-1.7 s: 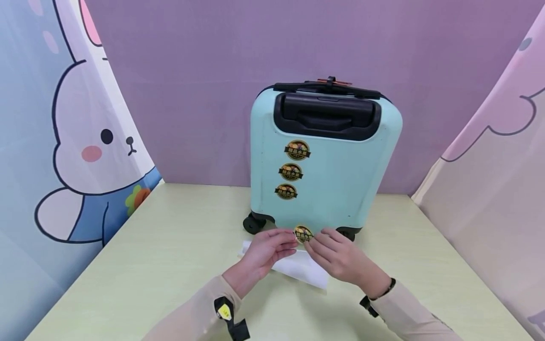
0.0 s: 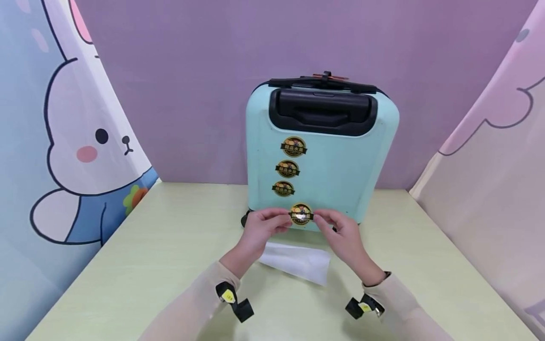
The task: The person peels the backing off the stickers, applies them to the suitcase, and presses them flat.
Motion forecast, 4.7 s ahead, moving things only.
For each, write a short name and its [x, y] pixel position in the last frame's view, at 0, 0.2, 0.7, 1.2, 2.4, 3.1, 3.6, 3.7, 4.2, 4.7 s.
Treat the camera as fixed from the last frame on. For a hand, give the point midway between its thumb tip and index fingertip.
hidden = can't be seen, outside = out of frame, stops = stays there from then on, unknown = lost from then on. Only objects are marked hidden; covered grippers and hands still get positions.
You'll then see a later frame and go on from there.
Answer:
round black and gold sticker: [301, 214] [302, 214] [303, 211] [307, 205] [323, 174] [328, 158] [329, 151] stops
left hand: [288, 216] [289, 215] [291, 211] [295, 204] [310, 173] [313, 159] stops
right hand: [313, 217] [313, 216] [314, 215] [318, 208] [334, 176] [339, 160] [340, 155] [340, 154] [341, 153] [345, 156]

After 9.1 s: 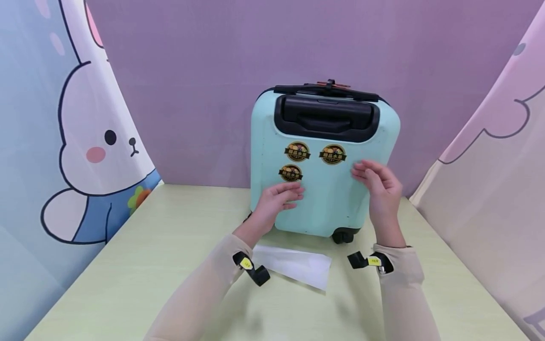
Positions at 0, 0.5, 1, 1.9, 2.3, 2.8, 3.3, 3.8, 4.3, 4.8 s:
round black and gold sticker: hidden hidden hidden hidden hidden hidden hidden [275, 270] [284, 263] [293, 250]
white sticker backing sheet: [291, 265] [291, 265] [291, 265] [291, 265] [290, 264] [291, 263] [289, 261] [286, 264] [293, 253] [301, 235]
left hand: [298, 188] [291, 205] [285, 225] [275, 254] [268, 262] [261, 267] [261, 268] [268, 269] [274, 261] [282, 249]
right hand: [362, 165] [353, 182] [340, 201] [317, 239] [314, 248] [312, 258] [309, 258] [303, 258] [300, 255] [299, 252]

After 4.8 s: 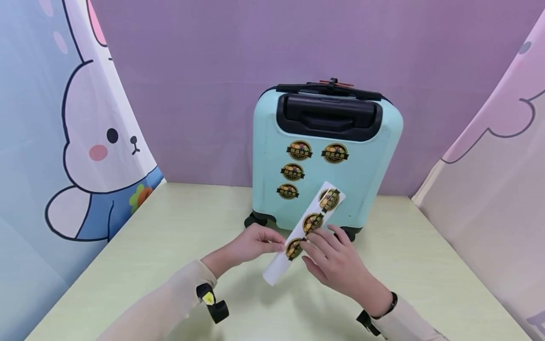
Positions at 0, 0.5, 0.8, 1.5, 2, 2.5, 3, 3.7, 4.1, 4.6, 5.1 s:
round black and gold sticker: [295, 249] [300, 236] [303, 230] [300, 226] [300, 233] hidden hidden [299, 234] [301, 235] [303, 235] [306, 235]
white sticker backing sheet: [303, 234] [308, 218] [308, 211] [291, 204] [282, 214] [280, 219] [283, 221] [285, 227] [285, 229] [287, 231] [288, 235]
left hand: [284, 248] [289, 238] [290, 234] [293, 235] [294, 236] [295, 237] [295, 237] [294, 238] [292, 239] stops
right hand: [300, 251] [301, 244] [300, 240] [300, 237] [300, 238] [302, 238] [302, 239] [304, 240] [305, 238] [310, 237] [314, 236]

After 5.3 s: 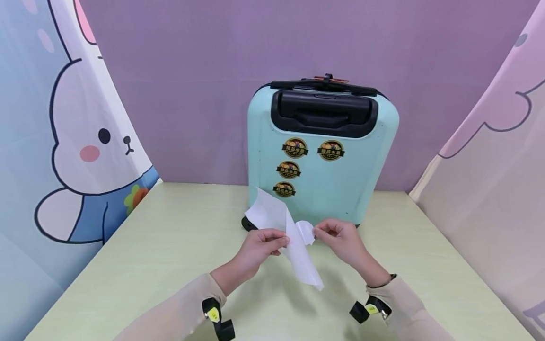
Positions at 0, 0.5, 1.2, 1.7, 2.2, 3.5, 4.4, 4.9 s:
round black and gold sticker: [305, 233] [307, 232] [312, 232] [313, 230] [313, 227] [309, 221] [309, 214] [303, 215]
white sticker backing sheet: [284, 234] [286, 238] [277, 238] [279, 246] [280, 249] stops
left hand: [287, 239] [286, 240] [283, 243] [284, 246] [283, 243] [286, 239] [279, 218] [285, 222]
right hand: [312, 233] [316, 232] [320, 232] [322, 232] [322, 229] [319, 223] [320, 219] [313, 221]

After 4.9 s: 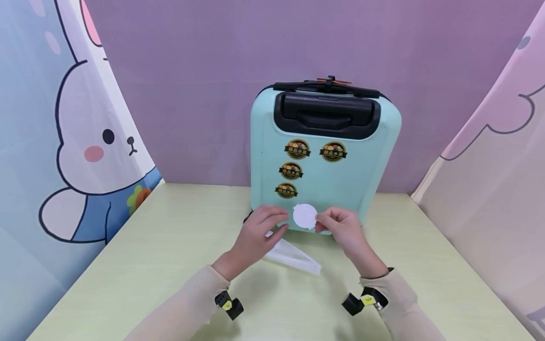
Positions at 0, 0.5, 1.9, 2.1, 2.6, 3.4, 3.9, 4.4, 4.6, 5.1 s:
round black and gold sticker: [305, 216] [298, 224] [298, 233] [292, 224] [293, 215] [293, 201] [304, 204] [310, 201] [312, 198] [317, 193]
left hand: [287, 223] [292, 234] [285, 238] [280, 231] [278, 216] [281, 209] [293, 211] [302, 207] [304, 205] [310, 199]
right hand: [316, 221] [308, 228] [308, 243] [311, 239] [312, 225] [312, 209] [314, 205] [320, 200] [322, 197] [327, 191]

